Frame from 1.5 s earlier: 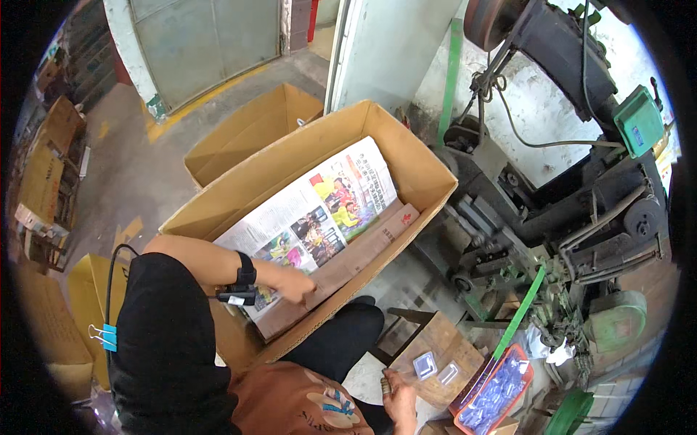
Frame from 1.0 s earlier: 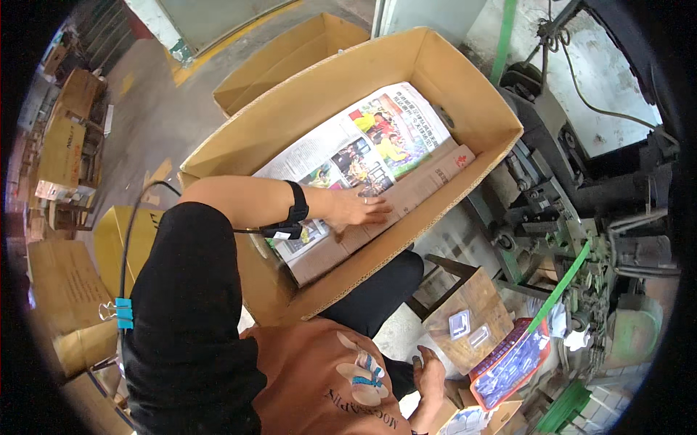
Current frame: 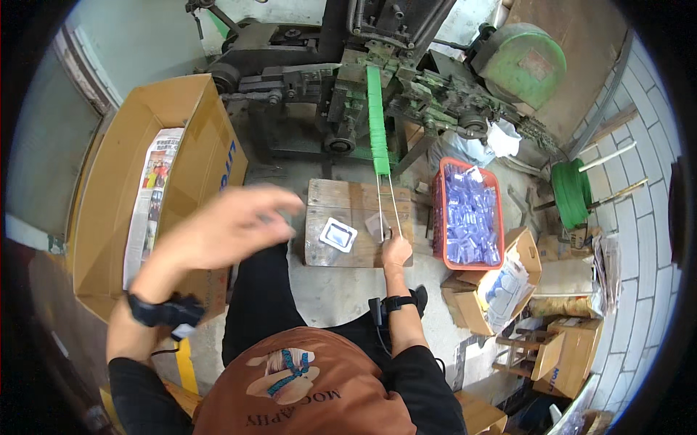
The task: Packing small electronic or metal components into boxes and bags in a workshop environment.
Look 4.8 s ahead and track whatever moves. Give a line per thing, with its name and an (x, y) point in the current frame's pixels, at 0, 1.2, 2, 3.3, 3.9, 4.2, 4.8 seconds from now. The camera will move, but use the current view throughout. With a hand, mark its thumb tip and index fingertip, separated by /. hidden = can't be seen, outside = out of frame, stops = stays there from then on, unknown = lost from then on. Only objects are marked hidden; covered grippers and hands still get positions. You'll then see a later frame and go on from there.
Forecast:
bundle of green wire clips: (381, 163) (405, 149) (401, 223) (323, 243) (221, 193) (149, 110) (176, 149)
left hand: (283, 237)/(294, 213) (360, 230)/(378, 238) (375, 208)/(385, 222) (322, 214)/(332, 228) (262, 153)/(273, 171) (170, 84)/(177, 99) (211, 130)/(218, 141)
right hand: (389, 236)/(391, 231) (395, 170)/(387, 147) (395, 226)/(387, 214) (339, 279)/(322, 253) (299, 237)/(288, 200) (357, 241)/(348, 228) (382, 269)/(378, 260)

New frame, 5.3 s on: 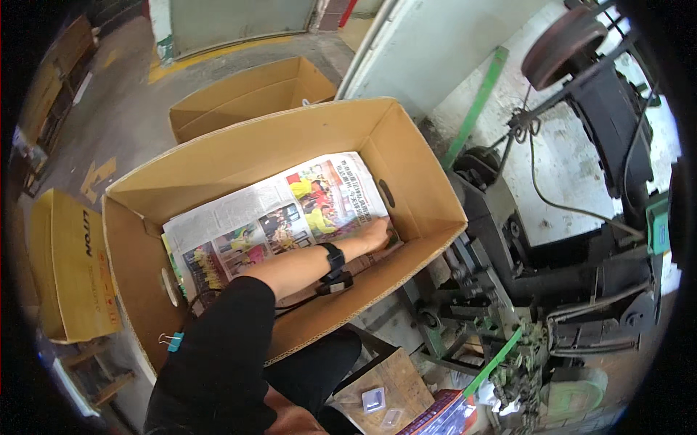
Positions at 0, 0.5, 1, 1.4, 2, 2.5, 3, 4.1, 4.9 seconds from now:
bundle of green wire clips: hidden hidden hidden hidden (468, 371) (421, 417) (405, 423) (416, 329) (382, 223)
left hand: (383, 234)/(386, 224) (357, 213)/(367, 195) (438, 426)/(442, 407) (364, 416)/(361, 415) (396, 397)/(395, 401) (407, 421)/(408, 425) (421, 411)/(417, 416) (453, 315)/(427, 311) (381, 211)/(380, 208)
right hand: outside outside (385, 416)/(392, 412) (390, 411)/(394, 408) (434, 417)/(447, 406) (446, 411)/(449, 403) (420, 428)/(427, 421) (396, 420)/(406, 417) (393, 417)/(400, 415)

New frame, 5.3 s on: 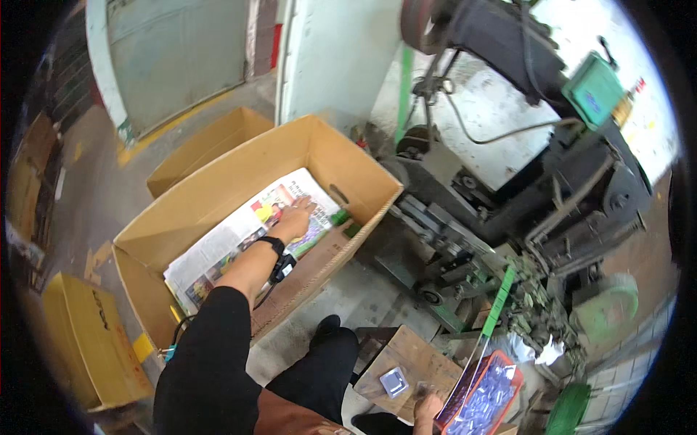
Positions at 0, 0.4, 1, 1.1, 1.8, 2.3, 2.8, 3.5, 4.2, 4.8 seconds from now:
bundle of green wire clips: hidden hidden (490, 320) (490, 320) (440, 403) (433, 398) (431, 395) (429, 402) (391, 339) (319, 200)
left hand: (304, 217)/(313, 203) (375, 170)/(381, 158) (423, 350)/(426, 358) (416, 365)/(418, 374) (435, 382)/(441, 393) (438, 376)/(441, 392) (432, 376)/(438, 392) (439, 381)/(439, 392) (419, 324)/(411, 330) (323, 187)/(316, 192)
right hand: (423, 391)/(428, 387) (440, 389)/(440, 389) (490, 348)/(497, 327) (492, 337)/(499, 311) (451, 396)/(450, 389) (476, 379)/(479, 363) (484, 362)/(483, 352) (449, 399)/(450, 393) (425, 400)/(433, 397) (426, 398)/(430, 395)

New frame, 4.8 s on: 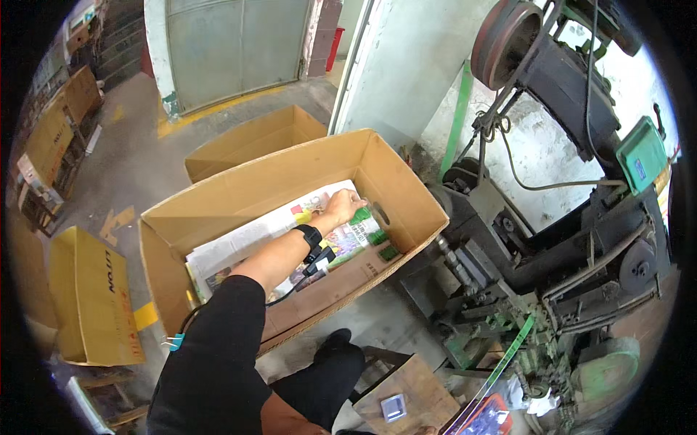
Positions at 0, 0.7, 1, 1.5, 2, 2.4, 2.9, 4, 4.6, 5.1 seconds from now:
bundle of green wire clips: hidden hidden (509, 357) (509, 357) (457, 425) (439, 434) (429, 431) outside outside outside
left hand: (366, 204)/(358, 207) (389, 182)/(394, 176) (518, 373)/(517, 363) (411, 390)/(414, 394) (427, 419)/(429, 428) (424, 419)/(424, 428) (422, 409)/(425, 420) (431, 409)/(432, 420) (435, 405)/(434, 418) outside
right hand: (417, 427)/(422, 425) outside (496, 409)/(491, 410) (509, 357)/(524, 335) (461, 418)/(460, 412) (447, 430)/(448, 423) (497, 378)/(517, 353) (443, 429)/(448, 419) (437, 432)/(443, 422) outside

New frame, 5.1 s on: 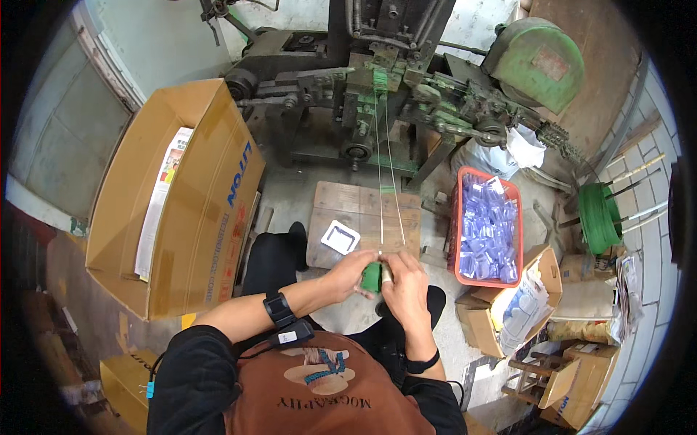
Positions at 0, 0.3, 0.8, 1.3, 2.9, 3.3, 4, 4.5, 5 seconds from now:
bundle of green wire clips: (372, 277) (306, 260) (159, 148) (202, 143) hidden hidden hidden hidden hidden
small clear plastic box with white rim: (341, 237) (341, 237) (379, 235) (383, 232) (366, 218) (380, 235) hidden hidden hidden
left hand: (372, 250)/(381, 258) (310, 234)/(320, 244) (150, 135)/(154, 142) (191, 140)/(191, 139) (179, 181)/(187, 182) (367, 252)/(356, 258) (565, 331)/(558, 334) (595, 378)/(592, 379) (582, 408)/(579, 408)
right hand: (394, 273)/(386, 256) (381, 263)/(385, 254) (397, 244)/(401, 233) (401, 244)/(406, 237) (357, 226)/(362, 218) (381, 271)/(389, 257) outside outside outside

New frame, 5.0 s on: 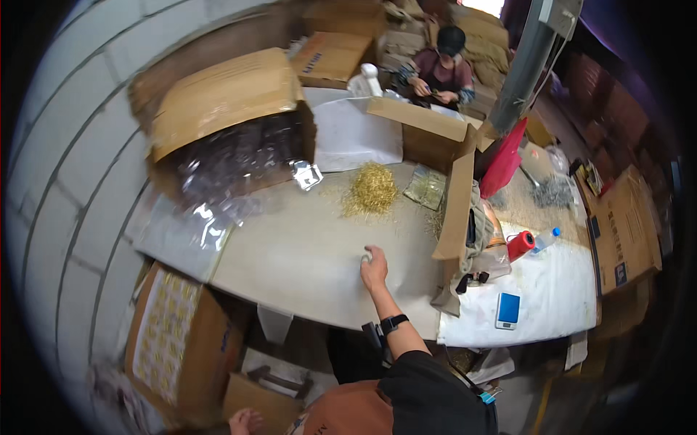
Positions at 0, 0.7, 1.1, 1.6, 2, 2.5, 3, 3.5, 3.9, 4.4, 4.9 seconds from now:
small transparent plastic tray: (307, 175) (307, 175) (305, 207) (277, 225) (257, 242) stops
crinkled gold-tinted plastic bag: (426, 187) (426, 187) (426, 187) (426, 187) (396, 233) (378, 254) (375, 259) (386, 262) (380, 255) (373, 240) (368, 250)
tangled clump of gold pins: (371, 190) (371, 190) (371, 190) (371, 190) (371, 190) (371, 190) (371, 190) (368, 182) (375, 180) (368, 207) (359, 216)
left hand: (250, 409)/(254, 407) (335, 182)/(337, 168) (307, 220)/(313, 204) (287, 238)/(289, 222) (261, 244)/(259, 233) (339, 222)/(339, 220) (356, 249)/(363, 234) (354, 205)/(354, 196) (365, 178)/(365, 184) (358, 234)/(358, 233) (354, 259)/(359, 255)
right hand: (370, 259)/(371, 248) (389, 255)/(400, 240) (337, 259)/(338, 240) (378, 207)/(381, 201) (385, 266)/(390, 255) (406, 283)/(415, 269) (399, 261)/(402, 261) (405, 287)/(404, 284) (393, 281)/(389, 277) (398, 236)/(384, 240) (370, 252)/(369, 252)

